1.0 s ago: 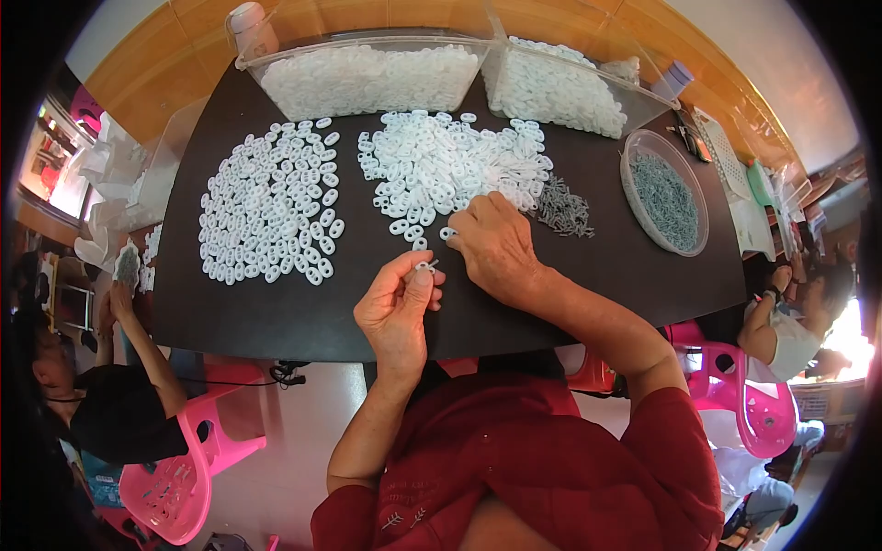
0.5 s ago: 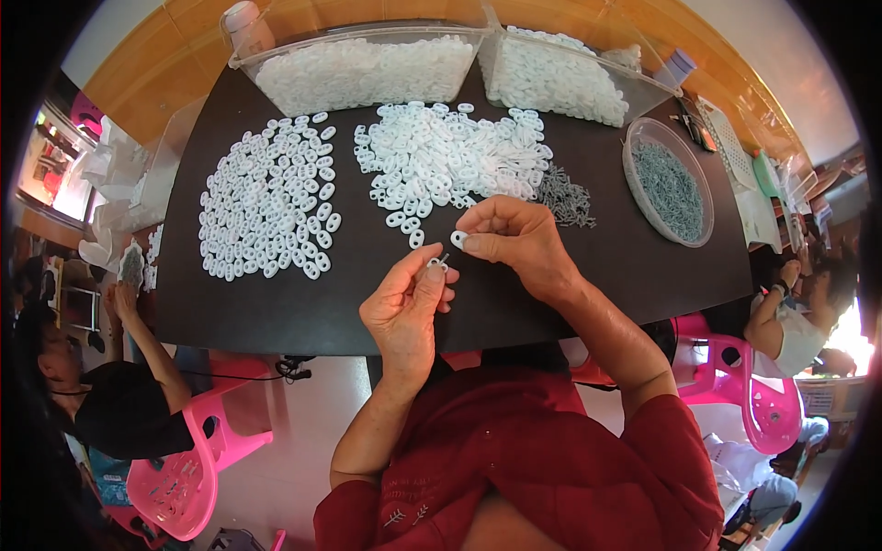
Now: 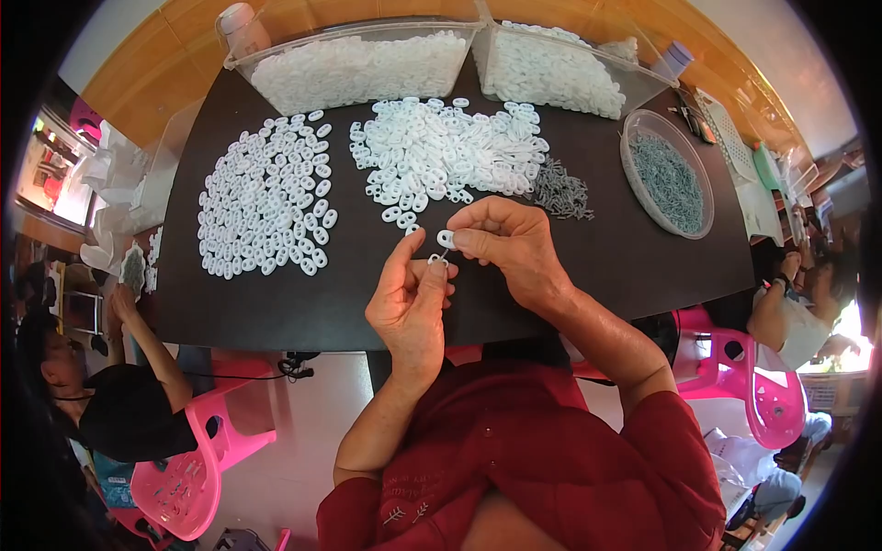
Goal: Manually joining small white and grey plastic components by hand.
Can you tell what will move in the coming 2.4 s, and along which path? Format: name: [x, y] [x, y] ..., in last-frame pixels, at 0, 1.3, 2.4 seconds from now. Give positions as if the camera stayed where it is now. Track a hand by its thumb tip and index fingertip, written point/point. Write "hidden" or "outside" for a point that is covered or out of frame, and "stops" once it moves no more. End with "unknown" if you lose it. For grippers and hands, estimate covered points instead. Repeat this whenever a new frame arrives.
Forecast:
right hand: [459, 235]/[452, 226] [451, 269]/[445, 245] [454, 267]/[451, 245]

